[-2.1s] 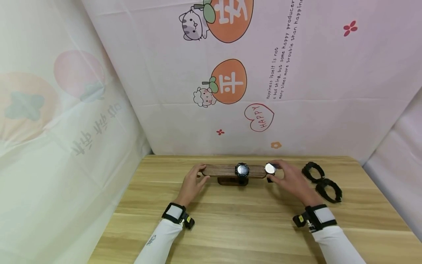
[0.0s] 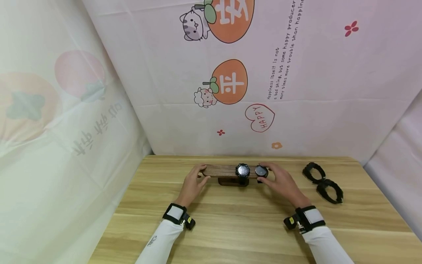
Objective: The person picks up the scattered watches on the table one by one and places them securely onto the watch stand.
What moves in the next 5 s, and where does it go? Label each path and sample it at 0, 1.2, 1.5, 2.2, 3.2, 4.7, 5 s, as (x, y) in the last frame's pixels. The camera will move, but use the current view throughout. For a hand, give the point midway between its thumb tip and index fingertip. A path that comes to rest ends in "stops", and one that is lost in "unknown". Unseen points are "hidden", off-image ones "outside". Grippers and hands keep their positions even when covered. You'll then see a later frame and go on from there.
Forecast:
left hand: (212, 171) (212, 171) (212, 171) (212, 172) (210, 173) (225, 194) (227, 198)
right hand: (263, 171) (259, 172) (258, 171) (258, 171) (273, 174) (316, 187) (321, 186)

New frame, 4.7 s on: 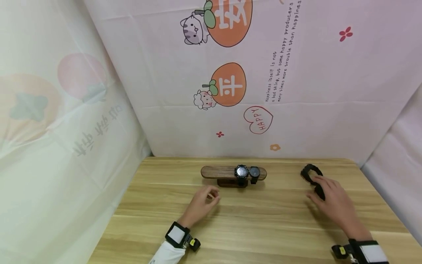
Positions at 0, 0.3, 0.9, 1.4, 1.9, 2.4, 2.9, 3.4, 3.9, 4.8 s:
chunky black digital sports watch: (322, 191) (322, 193) (323, 193) (322, 192) (323, 193) (321, 193) (318, 193) (313, 194) (307, 195) (285, 197)
left hand: (224, 195) (226, 198) (228, 200) (228, 202) (229, 204) (229, 205) (229, 205) (229, 205) (230, 205) (238, 204)
right hand: (314, 188) (318, 187) (321, 188) (322, 187) (322, 189) (321, 190) (317, 191) (312, 191) (306, 191) (284, 194)

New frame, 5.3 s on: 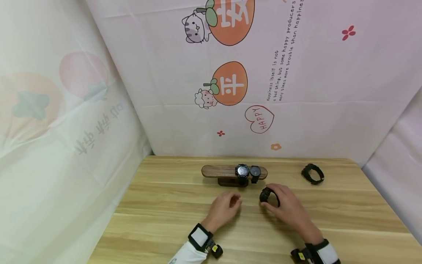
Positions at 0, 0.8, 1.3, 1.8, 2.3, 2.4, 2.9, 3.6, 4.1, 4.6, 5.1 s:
chunky black digital sports watch: (269, 197) (259, 200) (258, 200) (256, 200) (252, 203) (252, 203) (249, 201) (248, 198) stops
left hand: (245, 200) (255, 200) (256, 200) (255, 198) (253, 197) (253, 198) (251, 198) (250, 196) stops
right hand: (269, 195) (258, 198) (258, 199) (257, 200) (259, 197) stops

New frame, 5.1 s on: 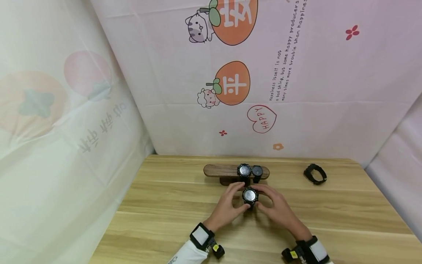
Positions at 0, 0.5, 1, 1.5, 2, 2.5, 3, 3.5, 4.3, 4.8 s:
chunky black digital sports watch: (250, 196) (248, 196) (247, 197) (245, 198) (243, 198) (240, 196) (232, 190) (223, 186) (216, 184) (209, 183)
left hand: (251, 194) (252, 196) (253, 197) (251, 198) (249, 197) (246, 196) (237, 190) (230, 186) (222, 184) (216, 182)
right hand: (258, 195) (256, 195) (255, 196) (264, 185) (271, 175) stops

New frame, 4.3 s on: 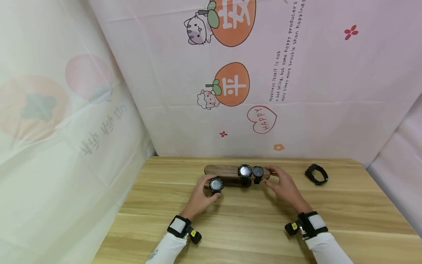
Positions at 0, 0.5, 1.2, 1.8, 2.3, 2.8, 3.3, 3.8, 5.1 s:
chunky black digital sports watch: (216, 185) (209, 184) (204, 182) (201, 177) (202, 176) (203, 174) (204, 173) (205, 172) (210, 171)
left hand: (222, 185) (216, 183) (210, 181) (207, 177) (207, 175) (208, 173) (210, 171) (210, 170) (215, 171)

